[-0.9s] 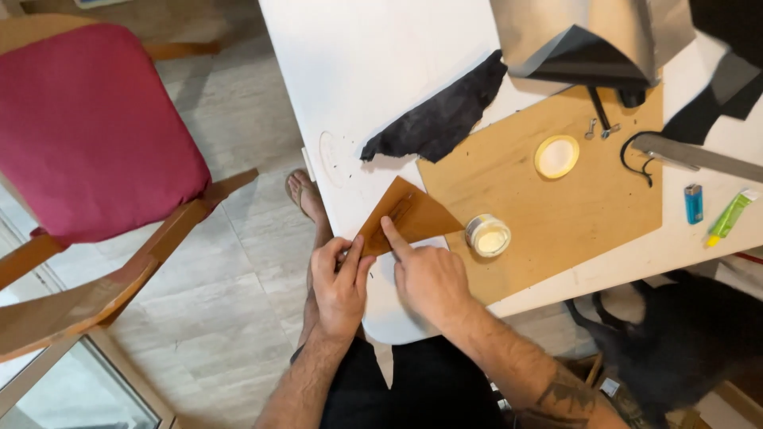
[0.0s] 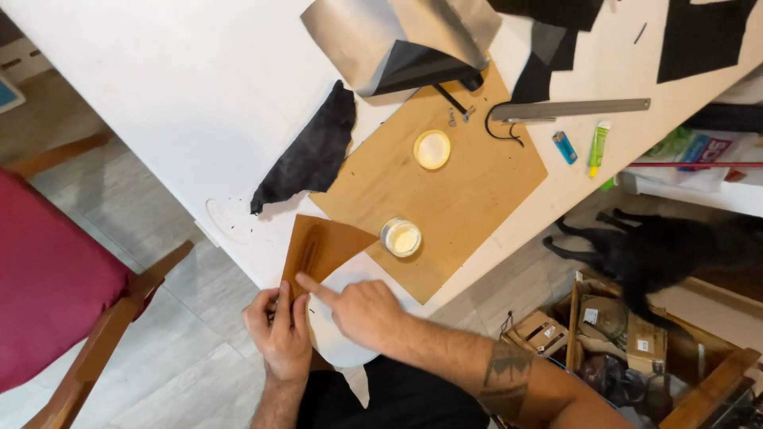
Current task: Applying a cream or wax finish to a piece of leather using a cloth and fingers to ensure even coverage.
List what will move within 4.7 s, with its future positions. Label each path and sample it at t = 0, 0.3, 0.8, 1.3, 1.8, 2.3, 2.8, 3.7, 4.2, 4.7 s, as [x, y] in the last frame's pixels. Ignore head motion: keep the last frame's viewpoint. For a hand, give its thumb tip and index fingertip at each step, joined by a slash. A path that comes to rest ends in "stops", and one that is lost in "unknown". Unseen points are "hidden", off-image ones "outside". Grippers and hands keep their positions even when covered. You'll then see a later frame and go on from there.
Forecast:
brown leather piece: [322, 248] [323, 255] [324, 260] [335, 311] [464, 340] [560, 226] [528, 212] [521, 206] [512, 204] [512, 211]
black cloth rag: [312, 153] [312, 153] [312, 153] [312, 153] [319, 151] [616, 237] [545, 251] hidden hidden [507, 209]
left hand: [302, 292]/[282, 282] [302, 302]/[282, 289] [290, 296]/[277, 284] [311, 345]/[307, 329] [446, 388]/[448, 370] [518, 239]/[514, 224] [497, 254]/[503, 241] [494, 264]/[492, 251] [491, 261]/[493, 243] [495, 261]/[500, 242]
right hand: [338, 306]/[300, 275] [348, 350]/[326, 304] [482, 323]/[480, 304] [476, 311]/[470, 288] [382, 153]/[393, 139] [638, 260]/[661, 248] [573, 237]/[580, 242] [503, 225]/[502, 230] [515, 213]/[515, 220] [531, 198]/[531, 203]

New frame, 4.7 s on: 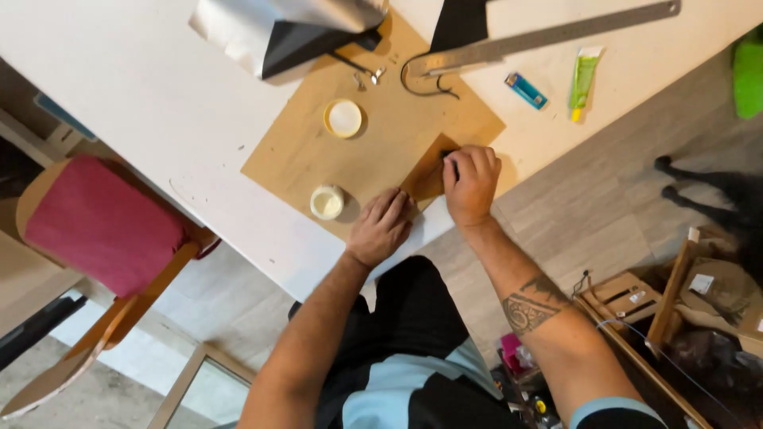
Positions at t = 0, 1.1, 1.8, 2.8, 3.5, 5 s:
brown leather piece: [430, 169] [444, 169] [381, 260] [463, 211] [458, 234] outside
black cloth rag: [451, 164] [533, 219] [520, 36] outside stops
left hand: [412, 221]/[414, 202] [419, 210]/[408, 203] [387, 275]/[379, 288] [442, 237]/[444, 236] [471, 261]/[436, 235] outside
right hand: [447, 155]/[449, 159] [540, 206]/[546, 206] [600, 113]/[594, 106] [579, 181]/[577, 177] [532, 304]/[493, 280] outside/[172, 411]

